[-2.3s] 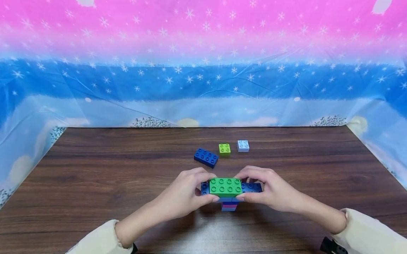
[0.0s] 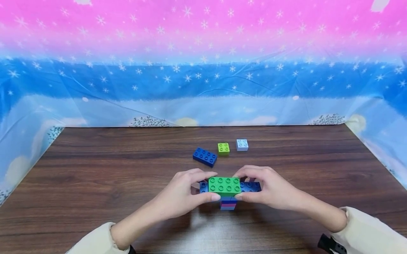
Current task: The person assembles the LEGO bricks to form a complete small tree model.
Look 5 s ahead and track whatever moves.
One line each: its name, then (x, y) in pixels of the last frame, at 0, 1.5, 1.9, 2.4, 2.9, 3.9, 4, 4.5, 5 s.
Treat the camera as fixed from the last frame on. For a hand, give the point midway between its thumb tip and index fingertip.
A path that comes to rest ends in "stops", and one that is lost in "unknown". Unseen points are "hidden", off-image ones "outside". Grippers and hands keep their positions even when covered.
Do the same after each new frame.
pale blue 2x2 brick: (242, 145) (242, 145) (242, 145) (242, 145) (242, 145) (242, 144) (242, 144) (247, 155) (250, 183)
right hand: (229, 186) (227, 185) (228, 185) (228, 184) (228, 184) (238, 143) (238, 142) (243, 153) (245, 181)

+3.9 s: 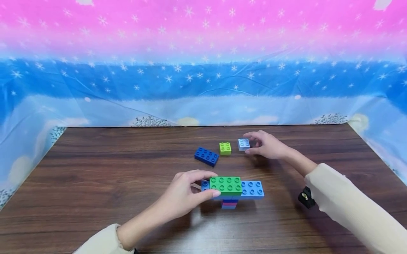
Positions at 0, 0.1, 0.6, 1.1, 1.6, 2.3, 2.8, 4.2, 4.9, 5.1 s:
pale blue 2x2 brick: (244, 144) (244, 144) (249, 155) (252, 183) (249, 184) (248, 184) (248, 185) hidden (252, 186) (253, 188)
dark blue 2x4 brick: (207, 156) (207, 156) (207, 156) (207, 156) (207, 156) (207, 156) (207, 156) (205, 158) (232, 177) (234, 180)
left hand: (215, 182) (215, 182) (215, 182) (215, 182) (215, 182) (215, 182) (215, 182) (198, 154) (219, 175) (222, 178)
right hand: (240, 143) (239, 142) (245, 153) (247, 181) (244, 182) stops

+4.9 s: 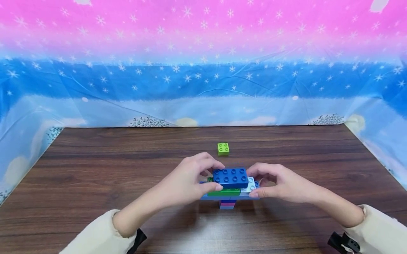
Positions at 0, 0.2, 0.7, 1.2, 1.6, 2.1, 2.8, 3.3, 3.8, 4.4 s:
right hand: (243, 183) (242, 183) (240, 180) (239, 178) (239, 179) (239, 180) (239, 179) (238, 180) (238, 178) (230, 150)

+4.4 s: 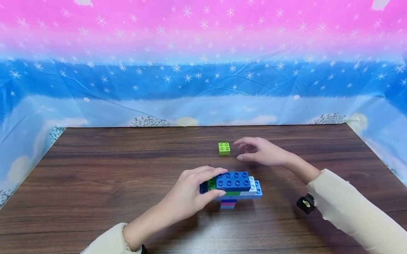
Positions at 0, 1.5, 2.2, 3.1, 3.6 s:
green 2x4 brick: (226, 193) (226, 193) (226, 193) (226, 193) (221, 185)
lime green 2x2 brick: (224, 148) (237, 175) (236, 176) (235, 177) (232, 168)
left hand: (222, 179) (221, 180) (228, 174) (217, 179) (207, 178)
right hand: (231, 150) (235, 173) (233, 174) (234, 174) (242, 181)

